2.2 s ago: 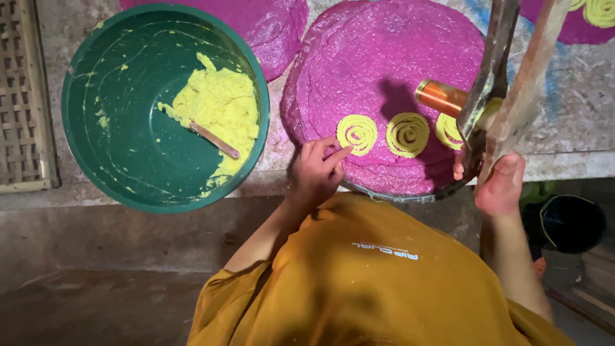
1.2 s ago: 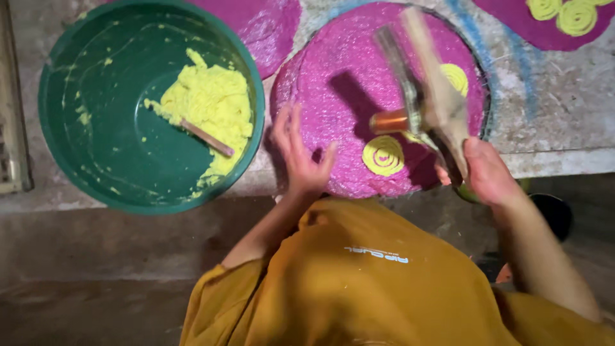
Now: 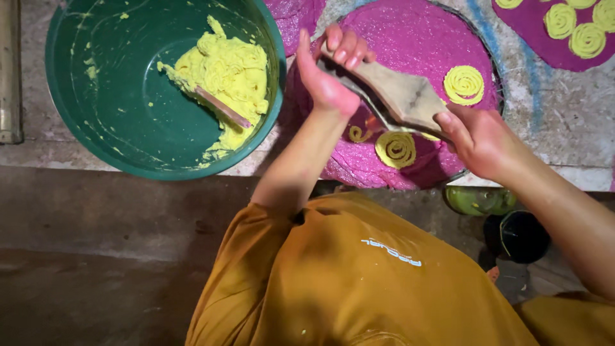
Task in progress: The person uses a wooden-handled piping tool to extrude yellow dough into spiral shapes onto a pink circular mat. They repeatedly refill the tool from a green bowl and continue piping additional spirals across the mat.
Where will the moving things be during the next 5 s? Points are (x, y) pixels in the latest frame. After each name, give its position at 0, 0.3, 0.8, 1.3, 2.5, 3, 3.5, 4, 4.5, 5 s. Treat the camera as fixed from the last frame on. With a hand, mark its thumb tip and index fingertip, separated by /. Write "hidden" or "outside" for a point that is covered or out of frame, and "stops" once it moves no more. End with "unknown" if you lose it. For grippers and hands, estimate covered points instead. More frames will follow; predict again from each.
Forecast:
wooden-handled dough press with copper nozzle: (404, 103) (380, 110) (374, 104) (408, 108) (384, 70) (350, 95) (380, 119) (441, 103) (453, 93) (428, 102)
left hand: (301, 32)/(329, 53) (278, 37)/(310, 58) (268, 23)/(300, 48) (310, 17)/(334, 41) outside/(313, 7) outside/(252, 30) (269, 20)/(295, 53) outside/(369, 37) outside/(392, 33) (369, 77)/(376, 86)
right hand: (442, 115)/(447, 131) (420, 125)/(416, 133) (410, 115)/(411, 131) (451, 120)/(455, 149) (419, 81)/(420, 101) (392, 105)/(395, 128) (428, 130)/(428, 152) (484, 118)/(472, 147) (487, 107)/(479, 125) (464, 116)/(457, 136)

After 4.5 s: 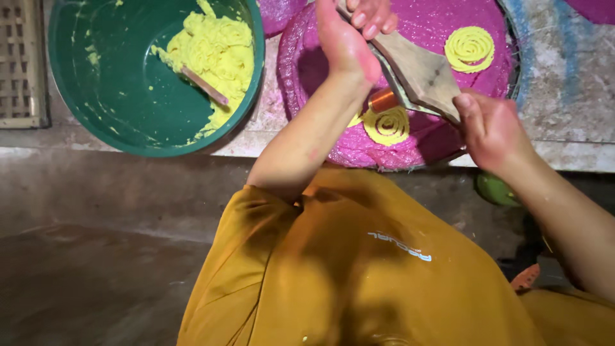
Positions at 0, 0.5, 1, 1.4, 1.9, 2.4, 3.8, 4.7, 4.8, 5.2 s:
wooden-handled dough press with copper nozzle: (420, 80) (410, 88) (433, 69) (486, 69) (362, 83) (117, 269) (92, 145) (93, 138) (85, 139) (68, 143)
wooden spatula: (203, 85) (203, 85) (203, 85) (203, 85) (203, 85) (203, 85) (233, 111) (238, 148) (226, 142) (234, 148)
left hand: outside/(346, 16) (348, 63)/(363, 71) (339, 105)/(343, 71) (332, 110)/(348, 90) (285, 129)/(291, 88) (87, 263)/(107, 255) (59, 150)/(72, 124) (61, 148)/(72, 118) (56, 151)/(64, 122) (78, 142)/(43, 126)
right hand: (462, 95)/(460, 115) (448, 104)/(445, 127) (463, 93)/(446, 114) (510, 109)/(469, 127) (371, 136)/(393, 112) (147, 263)/(154, 224) (230, 113)/(230, 95) (226, 159)/(221, 145) (225, 157)/(218, 148) (221, 172)/(208, 152)

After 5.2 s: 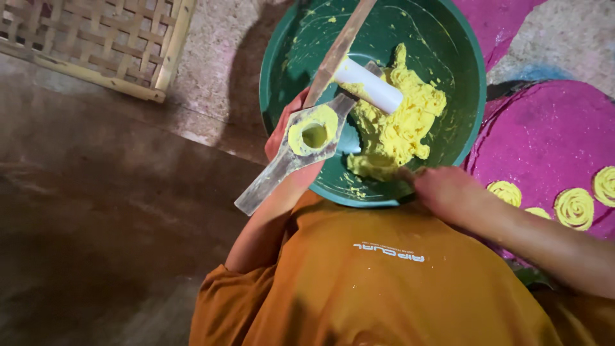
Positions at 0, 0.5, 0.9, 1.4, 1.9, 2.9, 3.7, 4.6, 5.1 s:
wooden-handled dough press with copper nozzle: (319, 117) (359, 124) (327, 93) (286, 36) (291, 49) (318, 95) (299, 36) (571, 232) outside
wooden spatula: (402, 174) (433, 142) (385, 116) (359, 126) (376, 95) (348, 108) (347, 91) (421, 100) (421, 100)
left hand: (332, 120)/(308, 92) (354, 151)/(347, 94) (326, 111)/(327, 84) (300, 59)/(278, 24) (298, 61)/(285, 40) (316, 102)/(317, 75) (308, 58)/(293, 17) (516, 219)/(515, 206) (578, 242)/(602, 217)
right hand: (416, 196)/(397, 171) (458, 153)/(434, 140) (446, 157)/(405, 120) (374, 149)/(361, 119) (396, 122)/(386, 96) (376, 132)/(367, 121) (365, 116)/(361, 90) outside outside

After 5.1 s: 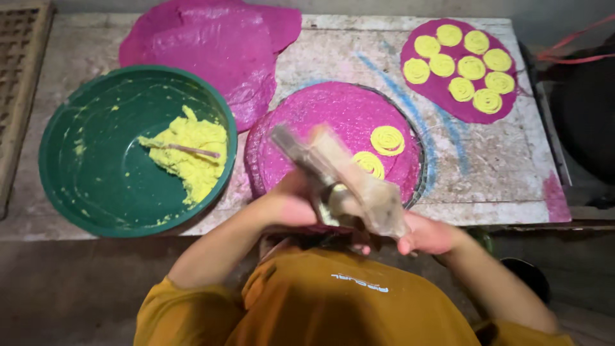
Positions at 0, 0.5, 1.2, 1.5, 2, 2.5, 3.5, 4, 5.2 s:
wooden-handled dough press with copper nozzle: (354, 197) (445, 166) (353, 203) (354, 174) (347, 163) (355, 155) (326, 148) (363, 145) (393, 196)
round pink mat: (341, 152) (351, 164) (365, 166) stops
left hand: (330, 224)/(348, 196) (293, 149)/(283, 136) (273, 126)/(312, 111) (285, 128)/(300, 116) (278, 112)/(291, 110) (281, 101)/(296, 99) (249, 88)/(268, 90) (291, 85)/(310, 88) (323, 115)/(341, 122)
right hand: (403, 252)/(349, 232) (445, 223)/(417, 184) (392, 211)/(362, 229) (397, 193)/(389, 222) (386, 181)/(385, 205) (397, 175)/(396, 203) (360, 168)/(361, 191) (395, 164)/(409, 194) (447, 224)/(435, 255)

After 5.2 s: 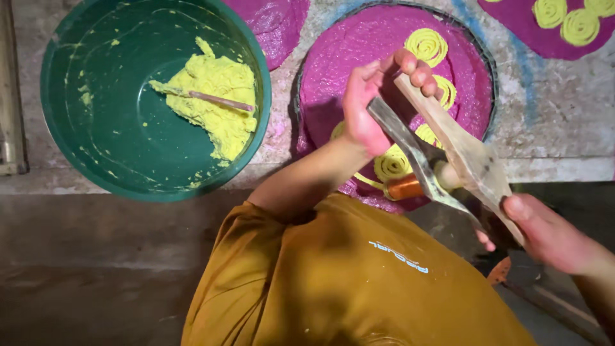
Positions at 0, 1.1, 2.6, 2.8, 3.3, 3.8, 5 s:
wooden-handled dough press with copper nozzle: (455, 173) (456, 107) (525, 148) (530, 145) (528, 142) (529, 134) (442, 100)
left hand: (376, 65)/(402, 79) (392, 122)/(394, 110) (368, 98)/(372, 95) (376, 115)/(387, 113) (376, 124)/(384, 123) (204, 72)/(178, 31) (324, 82)/(306, 39)
right hand: (510, 201)/(483, 227) (495, 132)/(463, 154) (548, 194)/(491, 173) (550, 189)/(488, 172) (551, 185)/(487, 170) (551, 182)/(490, 169) (485, 131)/(444, 154)

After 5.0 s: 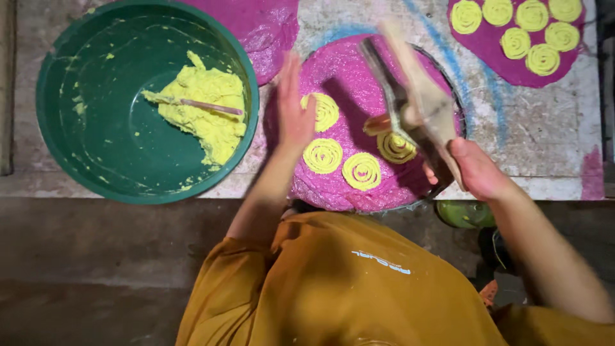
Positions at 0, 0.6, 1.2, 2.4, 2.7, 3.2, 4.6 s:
wooden-handled dough press with copper nozzle: (420, 112) (373, 104) (395, 99) (404, 100) (401, 92) (436, 96) (358, 78)
left hand: (312, 94)/(296, 55) (301, 51)/(318, 59) (312, 46)/(332, 52) (328, 39)/(350, 49) (324, 21)/(347, 29) (346, 10)/(372, 20) (274, 4)/(297, 16)
right hand: (458, 139)/(425, 163) (404, 120)/(404, 136) (428, 114)/(439, 133) (440, 116)/(444, 141) (437, 110)/(441, 139) (481, 119)/(475, 157) (390, 93)/(394, 105)

